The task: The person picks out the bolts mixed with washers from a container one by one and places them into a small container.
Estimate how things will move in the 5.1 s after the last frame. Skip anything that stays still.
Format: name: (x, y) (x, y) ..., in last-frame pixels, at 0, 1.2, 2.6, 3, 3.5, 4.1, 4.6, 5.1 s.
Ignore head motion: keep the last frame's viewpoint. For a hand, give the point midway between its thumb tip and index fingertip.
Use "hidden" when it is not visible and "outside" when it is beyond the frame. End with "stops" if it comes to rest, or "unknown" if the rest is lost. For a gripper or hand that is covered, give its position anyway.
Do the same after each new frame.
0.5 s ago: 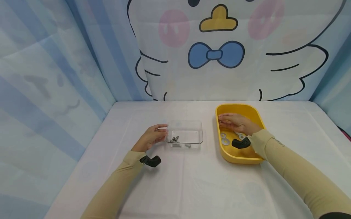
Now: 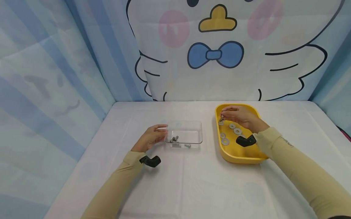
small silver bolt: (222, 115) (199, 115) (186, 136) stops
right hand: (223, 112) (200, 112) (195, 116) (197, 115) (206, 112) (222, 109) (225, 113) (225, 115)

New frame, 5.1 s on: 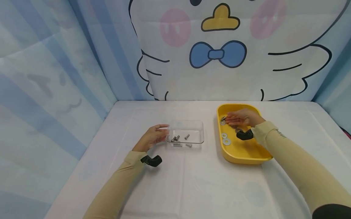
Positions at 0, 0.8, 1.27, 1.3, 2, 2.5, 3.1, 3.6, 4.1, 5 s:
small silver bolt: (223, 119) (223, 119) (223, 119) (223, 119) hidden hidden hidden (221, 118) (219, 116) (196, 120)
right hand: (227, 115) (223, 115) (225, 115) (225, 115) (222, 117) (221, 118) (219, 117) (221, 115) (218, 114) (196, 117)

